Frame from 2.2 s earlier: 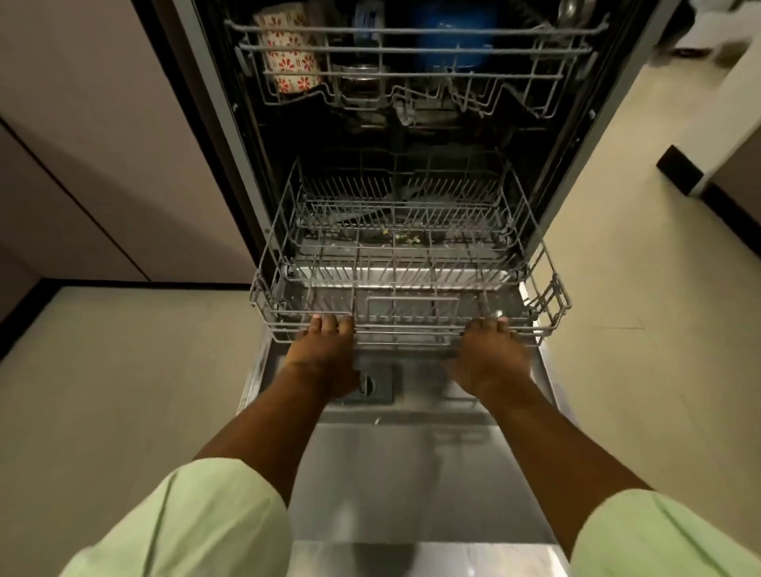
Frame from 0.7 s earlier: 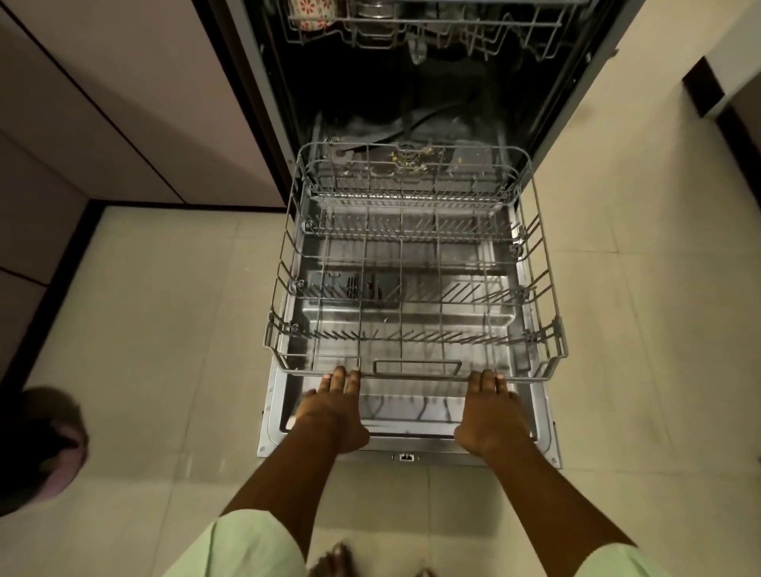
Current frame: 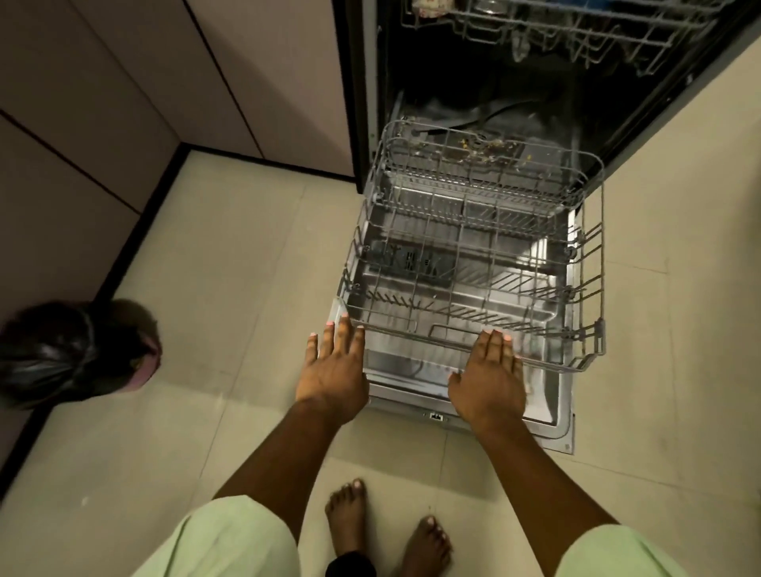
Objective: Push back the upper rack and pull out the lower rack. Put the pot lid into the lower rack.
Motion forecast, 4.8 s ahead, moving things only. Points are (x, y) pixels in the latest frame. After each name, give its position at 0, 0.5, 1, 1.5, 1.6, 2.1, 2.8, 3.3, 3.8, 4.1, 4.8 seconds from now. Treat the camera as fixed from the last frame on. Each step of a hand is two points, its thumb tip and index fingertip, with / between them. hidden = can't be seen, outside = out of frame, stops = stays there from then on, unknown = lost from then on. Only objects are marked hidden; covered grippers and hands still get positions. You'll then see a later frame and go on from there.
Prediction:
left hand: (362, 367)/(356, 316) (211, 459)/(185, 357) unknown
right hand: (454, 366)/(495, 326) (298, 421)/(364, 315) unknown

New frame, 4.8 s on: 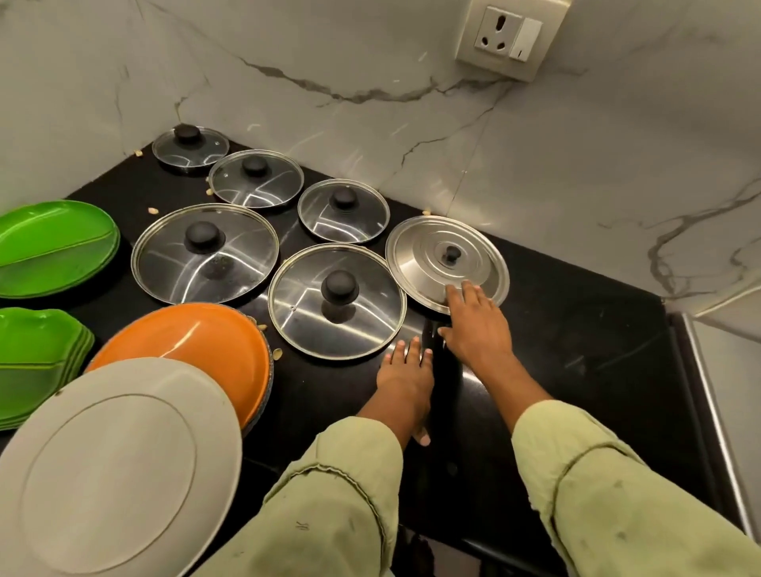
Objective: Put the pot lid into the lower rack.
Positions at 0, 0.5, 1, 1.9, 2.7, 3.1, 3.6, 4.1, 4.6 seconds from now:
stainless steel pot lid: (447, 263) (449, 262) (475, 250) (579, 358) (585, 523) outside outside outside outside
left hand: (418, 436)/(425, 341) (417, 437)/(426, 341) (418, 435)/(428, 340) (469, 446)/(453, 377) outside outside outside unknown
right hand: (441, 328)/(451, 282) (436, 312)/(439, 272) (486, 301)/(484, 264) (651, 426)/(649, 426) outside outside outside outside unknown

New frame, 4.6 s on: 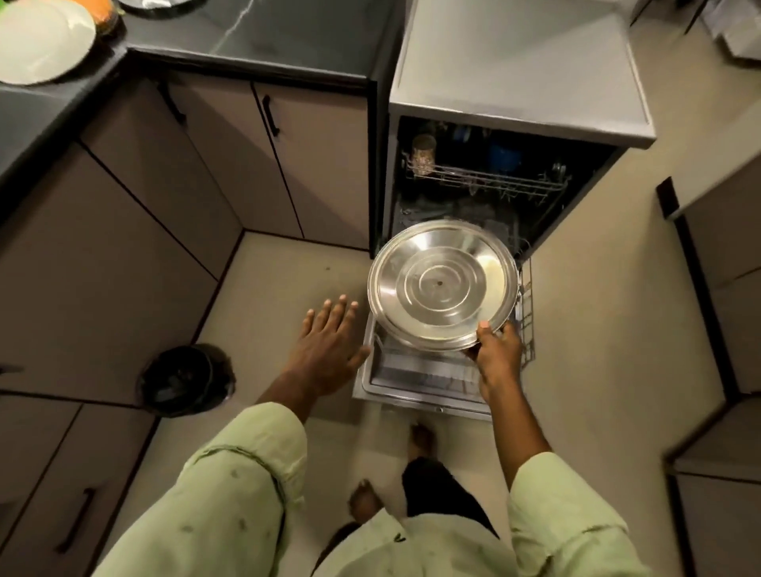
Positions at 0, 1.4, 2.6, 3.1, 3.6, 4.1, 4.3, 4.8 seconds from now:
stainless steel pot lid: (442, 284) (552, 339) (548, 329) (529, 329) stops
left hand: (370, 339)/(352, 296) (481, 341)/(468, 326) (478, 353)/(463, 335) (478, 353)/(464, 335) (479, 353)/(465, 334) (484, 346)/(469, 332) (481, 345)/(468, 331) (462, 334)/(450, 317)
right hand: (478, 321)/(482, 309) (566, 342)/(571, 338) (561, 326)/(562, 326) (546, 324)/(547, 324) (550, 326)/(550, 327) (534, 329)/(553, 311) (518, 334)/(531, 314) (479, 322)/(489, 306)

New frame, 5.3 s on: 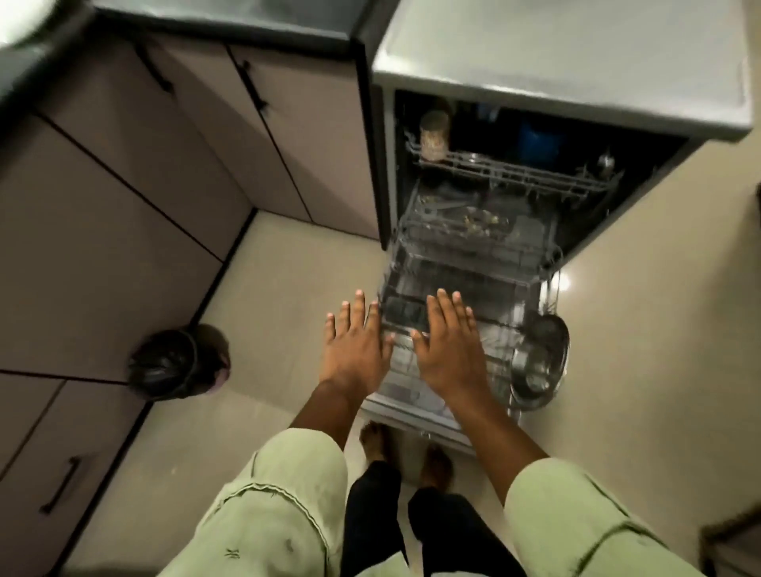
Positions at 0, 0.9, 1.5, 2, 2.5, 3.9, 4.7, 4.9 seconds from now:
left hand: (391, 329)/(372, 296) outside outside outside (23, 40)/(5, 11) (114, 13)/outside outside outside
right hand: (415, 325)/(435, 290) (42, 188)/(17, 101) outside outside (48, 11)/outside outside outside outside

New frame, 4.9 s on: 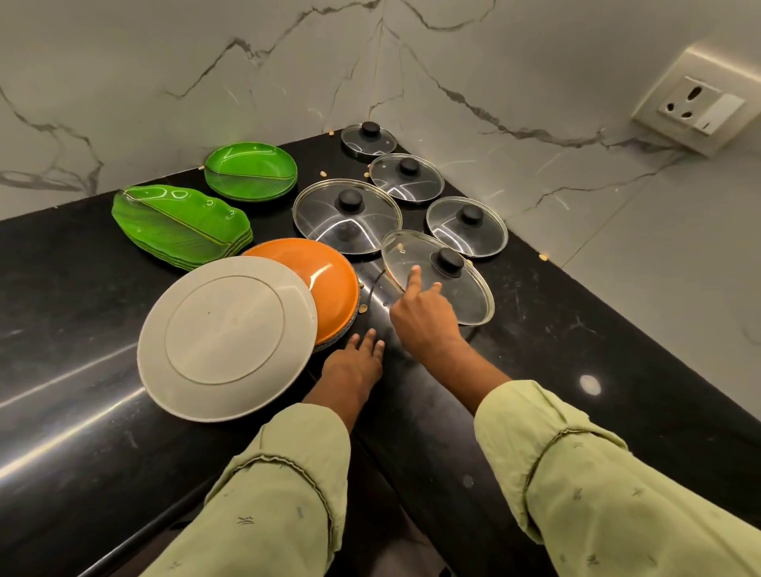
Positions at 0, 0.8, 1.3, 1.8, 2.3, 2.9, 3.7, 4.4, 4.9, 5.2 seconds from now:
glass pot lid with black knob: (438, 277) (512, 321) (482, 387) (451, 531) outside outside hidden hidden hidden outside
left hand: (352, 390)/(380, 334) (345, 424)/(375, 341) (354, 464)/(349, 377) outside/(277, 501) outside unknown
right hand: (413, 305)/(418, 301) (539, 355)/(533, 347) (512, 458)/(512, 445) outside outside unknown

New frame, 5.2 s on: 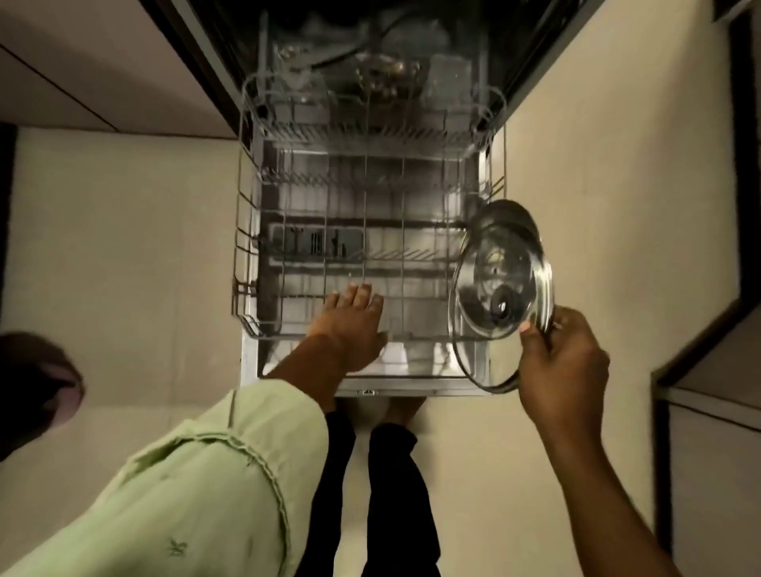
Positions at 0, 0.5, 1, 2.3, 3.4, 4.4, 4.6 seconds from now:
glass pot lid with black knob: (501, 307) (507, 291) (504, 272) (502, 267) (492, 276) (466, 268) (465, 270)
left hand: (388, 328)/(381, 284) (402, 321)/(384, 294) (397, 321)/(381, 291) stops
right hand: (530, 323)/(536, 314) (523, 309)/(530, 305) (521, 284)/(527, 282) (523, 281)/(530, 278) (521, 281)/(533, 283) (476, 275)/(504, 257) (460, 290)/(485, 263)

